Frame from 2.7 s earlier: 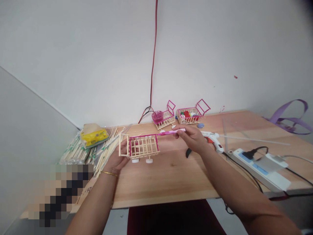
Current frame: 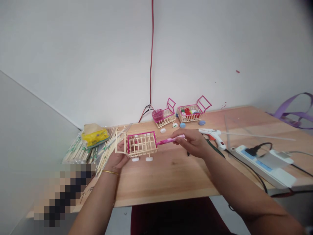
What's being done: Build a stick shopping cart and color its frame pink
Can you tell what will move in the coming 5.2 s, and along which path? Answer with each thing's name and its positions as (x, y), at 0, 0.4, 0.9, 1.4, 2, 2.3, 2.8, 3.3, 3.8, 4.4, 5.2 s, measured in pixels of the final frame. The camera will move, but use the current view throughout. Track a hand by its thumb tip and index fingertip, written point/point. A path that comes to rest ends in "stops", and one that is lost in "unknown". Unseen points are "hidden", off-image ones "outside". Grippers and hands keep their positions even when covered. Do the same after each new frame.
wooden stick cart with pink rim and unpainted handle: (141, 144) (141, 144) (141, 144) (141, 144) (142, 145) (141, 144) (140, 142) (138, 137) stops
pink and white brush: (172, 140) (172, 139) (171, 137) (172, 139) (171, 134) (172, 137) (171, 139) (169, 135) (166, 138) (165, 139) (159, 145)
left hand: (129, 143)/(132, 139) (129, 143)/(133, 137) (129, 143)/(133, 137) (129, 144)/(133, 138) (130, 142)/(133, 139) (129, 144)/(132, 139) (129, 145)/(130, 137) (129, 144)/(125, 135) stops
right hand: (176, 138)/(171, 139) (177, 138)/(172, 139) (176, 137)/(172, 137) (176, 138)/(172, 138) (177, 135)/(172, 134) (176, 137)/(172, 136) (177, 138)/(173, 138) (173, 137)/(169, 134) (170, 140)/(166, 138) (168, 142)/(164, 139) (163, 150)/(158, 146)

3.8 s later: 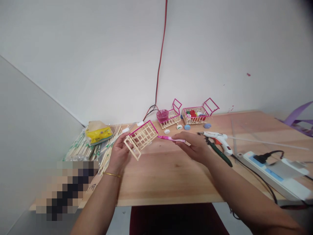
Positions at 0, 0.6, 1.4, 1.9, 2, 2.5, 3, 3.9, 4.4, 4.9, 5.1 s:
pink and white brush: (172, 139) (171, 140) (165, 147) (161, 151) (165, 146) (167, 143) (171, 137) (170, 137) (172, 134) (178, 121) (170, 109)
left hand: (134, 144)/(129, 134) (135, 144)/(130, 135) (137, 145)/(131, 135) (137, 146)/(132, 135) (137, 147)/(132, 135) (138, 147)/(133, 136) (139, 148)/(134, 136) (134, 142)/(130, 134) stops
right hand: (177, 142)/(172, 139) (174, 143)/(170, 140) (169, 151)/(164, 147) (167, 155)/(161, 150) (168, 150)/(163, 146) (170, 145)/(166, 142) (173, 139)/(169, 136) (175, 140)/(170, 136) (176, 138)/(171, 134) (182, 121)/(177, 120) (172, 106)/(170, 107)

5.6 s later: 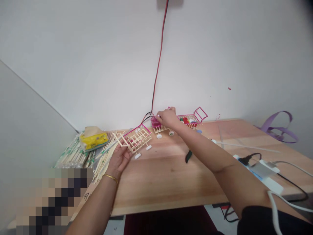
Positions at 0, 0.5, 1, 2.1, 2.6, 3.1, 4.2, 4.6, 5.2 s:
pink and white brush: (157, 118) (155, 119) (163, 133) (165, 133) (165, 133) (164, 135) (164, 135) (162, 137) (158, 143)
right hand: (156, 117)/(159, 118) (154, 118)/(157, 120) (170, 134)/(165, 130) (169, 135)/(165, 133) (170, 136)/(166, 133) (170, 136)/(165, 134) (168, 138)/(164, 135) (167, 139)/(163, 136) (162, 146)/(158, 142)

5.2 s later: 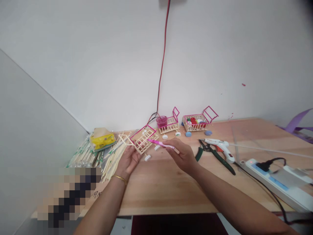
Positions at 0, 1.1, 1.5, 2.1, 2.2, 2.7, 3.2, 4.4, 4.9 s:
pink and white brush: (163, 144) (164, 142) (162, 145) (157, 154) (157, 154) (158, 154) (165, 142) (170, 138) (169, 138)
left hand: (136, 145)/(135, 142) (137, 148)/(132, 139) (137, 148)/(131, 139) (138, 148)/(133, 140) (138, 148)/(132, 140) (136, 149)/(129, 140) (139, 152)/(131, 142) (140, 153)/(134, 143) (141, 154)/(135, 143)
right hand: (168, 148)/(163, 143) (170, 146)/(165, 142) (167, 150)/(162, 145) (162, 159)/(156, 154) (162, 159)/(156, 155) (163, 158)/(158, 154) (169, 144)/(166, 142) (173, 140)/(170, 137) (172, 141)/(168, 138)

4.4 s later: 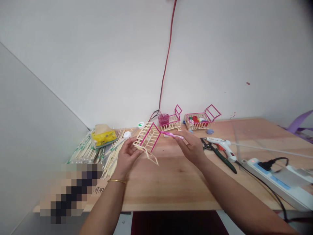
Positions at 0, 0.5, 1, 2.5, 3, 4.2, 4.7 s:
pink and white brush: (172, 135) (171, 136) (171, 138) (175, 136) (166, 144) (161, 147) (160, 148)
left hand: (142, 151)/(136, 140) (143, 152)/(137, 140) (142, 150)/(136, 139) (142, 148)/(136, 139) (138, 145)/(133, 135) stops
right hand: (176, 137)/(173, 134) (175, 139)/(171, 136) (175, 139)/(171, 136) (180, 136)/(176, 134) (170, 148)/(166, 143) (165, 153)/(161, 147) (166, 152)/(163, 147)

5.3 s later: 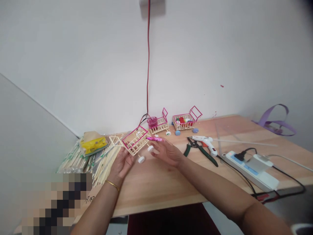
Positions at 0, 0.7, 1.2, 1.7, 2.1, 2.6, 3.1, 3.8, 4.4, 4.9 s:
wooden stick cart with pink rim and unpainted handle: (136, 140) (140, 141) (140, 140) (140, 134) stops
pink and white brush: (155, 139) (156, 140) (157, 138) (161, 134) (161, 139) (157, 141) (158, 142) (159, 143) (155, 143) (157, 141)
left hand: (130, 149)/(128, 142) (142, 155)/(135, 140) (143, 152)/(135, 139) (145, 145)/(139, 134) (148, 146)/(142, 139) (144, 146)/(138, 140) (145, 147)/(137, 141) (144, 147)/(138, 141) stops
right hand: (161, 139)/(158, 140) (163, 139)/(157, 136) (164, 137)/(158, 135) (168, 134)/(165, 133) (163, 141)/(163, 138) (160, 143)/(158, 140) (160, 145)/(158, 141) (161, 145)/(159, 142) (159, 147)/(156, 143) (161, 146)/(158, 141)

